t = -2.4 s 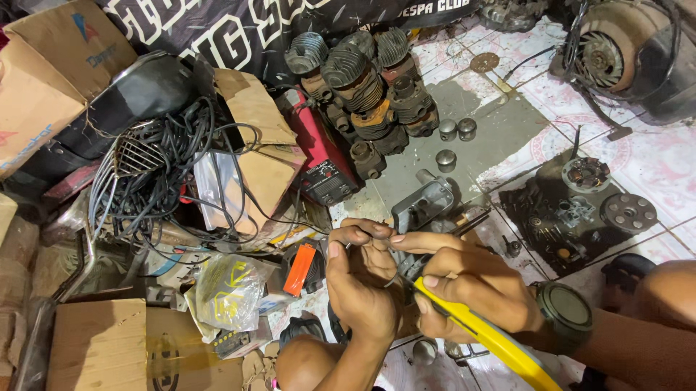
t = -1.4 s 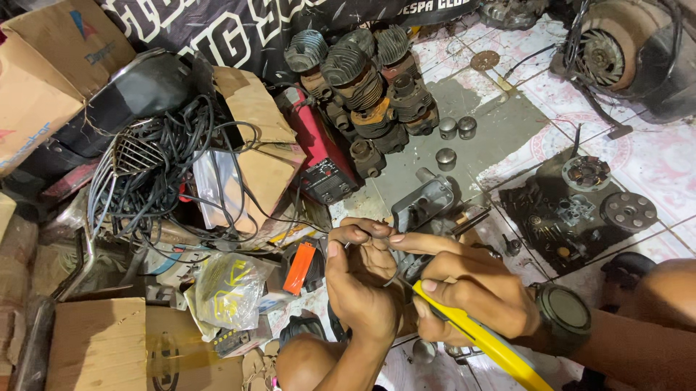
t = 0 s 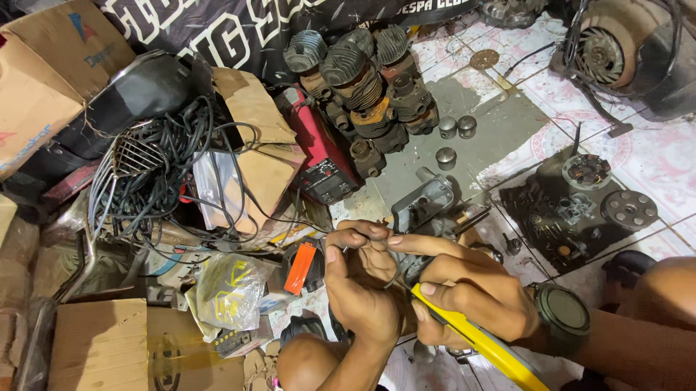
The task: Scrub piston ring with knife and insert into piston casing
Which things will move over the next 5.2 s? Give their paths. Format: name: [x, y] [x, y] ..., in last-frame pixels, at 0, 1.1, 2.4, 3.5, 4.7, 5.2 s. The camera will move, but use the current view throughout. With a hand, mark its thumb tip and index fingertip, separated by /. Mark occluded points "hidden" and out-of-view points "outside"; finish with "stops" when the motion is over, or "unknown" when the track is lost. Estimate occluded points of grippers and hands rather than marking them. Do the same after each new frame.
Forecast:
yellow utility knife: [482, 340] [482, 339] [526, 308] [496, 322] [488, 331] [488, 332]
left hand: [333, 253]/[361, 247] [334, 250]/[361, 245] [333, 239]/[370, 227] [334, 241]/[366, 236] stops
right hand: [418, 313]/[427, 294] [419, 313]/[428, 294] [439, 277]/[449, 264] [430, 303]/[420, 275] [422, 305]/[416, 280] [421, 301]/[416, 278]

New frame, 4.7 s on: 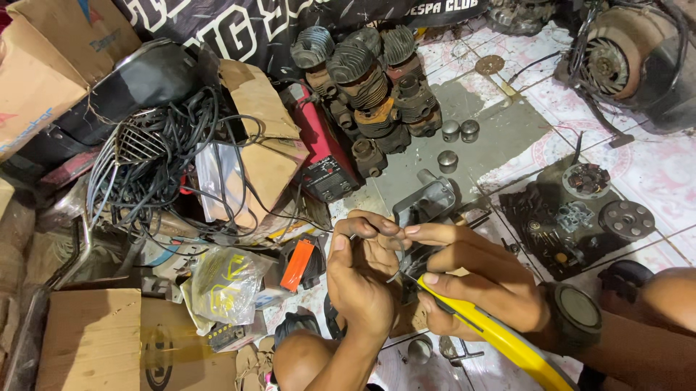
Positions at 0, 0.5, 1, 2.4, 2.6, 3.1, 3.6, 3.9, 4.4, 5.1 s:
yellow utility knife: [496, 331] [496, 332] [494, 332] [490, 336] [489, 336] [512, 329] [477, 357] [522, 298] [535, 281] [527, 299]
left hand: [343, 239]/[370, 238] [343, 240]/[369, 236] [342, 240]/[368, 236] [342, 242]/[368, 239] [343, 241]/[368, 238] [333, 245]/[363, 235] [331, 241]/[360, 222] [323, 237]/[368, 218] [346, 241]/[389, 207] [344, 241]/[385, 233]
right hand: [429, 304]/[425, 278] [428, 299]/[425, 276] [427, 294]/[426, 278] [423, 308]/[427, 284] [423, 309]/[427, 286] [448, 296]/[447, 279] [423, 311]/[395, 288] [433, 268]/[440, 249] [439, 259]/[446, 240] [436, 280]/[453, 268]

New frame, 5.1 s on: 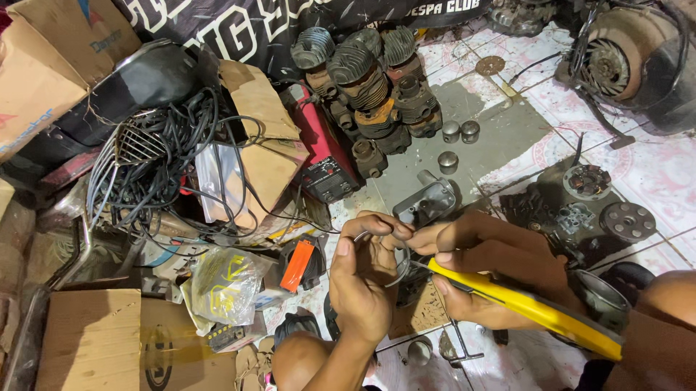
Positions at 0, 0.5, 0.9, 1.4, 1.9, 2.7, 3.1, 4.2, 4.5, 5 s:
yellow utility knife: [527, 304] [526, 315] [521, 318] [523, 319] [516, 327] [513, 327] [510, 330] [508, 332] [506, 335] [503, 335]
right hand: [435, 284]/[453, 272] [437, 289]/[444, 277] [433, 287]/[440, 272] [435, 285]/[442, 270] [440, 306]/[441, 278] [438, 308]/[438, 277] [436, 311]/[437, 280] [437, 301]/[441, 279] [426, 307]/[429, 280] [432, 309]/[435, 284]

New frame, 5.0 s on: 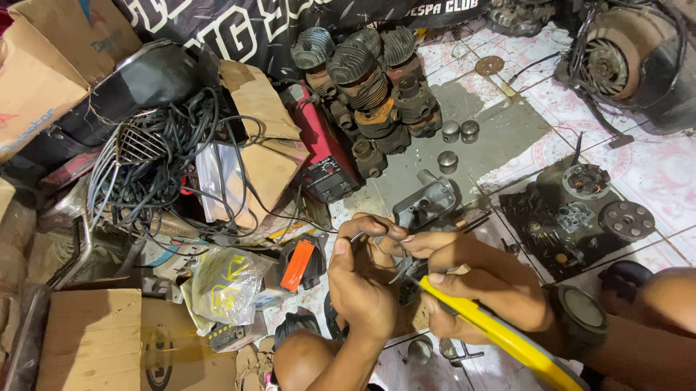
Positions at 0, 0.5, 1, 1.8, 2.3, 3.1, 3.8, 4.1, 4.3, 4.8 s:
yellow utility knife: [502, 331] [502, 330] [529, 317] [515, 319] [507, 326] [523, 307] [541, 307] [540, 302] [535, 298] [520, 310]
thin metal piston ring: [378, 258] [378, 258] [378, 244] [381, 253] [378, 256] [378, 246] [387, 250] [385, 247] [385, 250] [381, 254]
left hand: [344, 244]/[379, 237] [344, 244]/[379, 235] [338, 243]/[372, 205] [344, 240]/[374, 233] [342, 243]/[370, 237] [340, 243]/[365, 205] [346, 236]/[388, 224] [345, 235]/[384, 213] [347, 240]/[386, 224] [341, 242]/[377, 231]
right hand: [432, 306]/[435, 281] [433, 308]/[439, 280] [442, 279]/[456, 271] [436, 282]/[445, 274] [431, 296]/[433, 276] [437, 273]/[452, 265] [448, 266]/[467, 262] [443, 266]/[457, 260] [443, 270]/[455, 258] [443, 297]/[445, 270]

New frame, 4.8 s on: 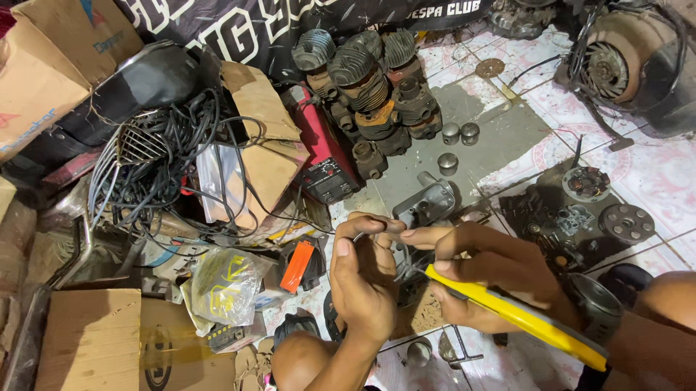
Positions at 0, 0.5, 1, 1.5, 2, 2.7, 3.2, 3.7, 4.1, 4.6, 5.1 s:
yellow utility knife: [519, 314] [517, 316] [511, 327] [502, 336] [502, 335] [536, 317] [529, 315] [518, 324] [514, 327] [508, 334] [505, 336]
left hand: [341, 245]/[377, 233] [342, 247]/[373, 239] [343, 247]/[374, 239] [342, 247]/[371, 239] [344, 246]/[371, 238] [349, 246]/[382, 209] [343, 246]/[386, 238] [350, 243]/[384, 240] stops
right hand: [442, 300]/[444, 273] [439, 298]/[446, 280] [438, 305]/[433, 283] [432, 306]/[427, 283] [434, 303]/[431, 285] [443, 287]/[461, 282] [446, 292]/[445, 271] [440, 298]/[433, 276] [439, 301]/[435, 277] [432, 311]/[427, 283] [432, 312]/[427, 285]

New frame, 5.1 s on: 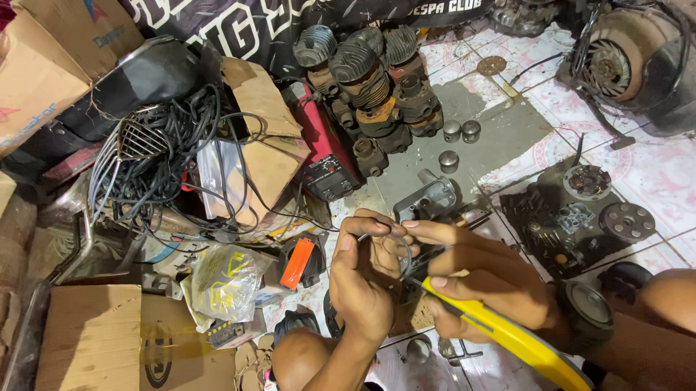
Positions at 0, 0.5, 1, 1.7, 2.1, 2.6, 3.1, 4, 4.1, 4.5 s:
yellow utility knife: [508, 332] [507, 334] [502, 336] [501, 336] [495, 340] [491, 339] stops
right hand: [434, 308]/[430, 281] [439, 305]/[434, 283] [432, 314]/[432, 284] [431, 311]/[435, 287] [427, 306]/[433, 292] [444, 304]/[433, 301] [427, 309]/[429, 291] stops

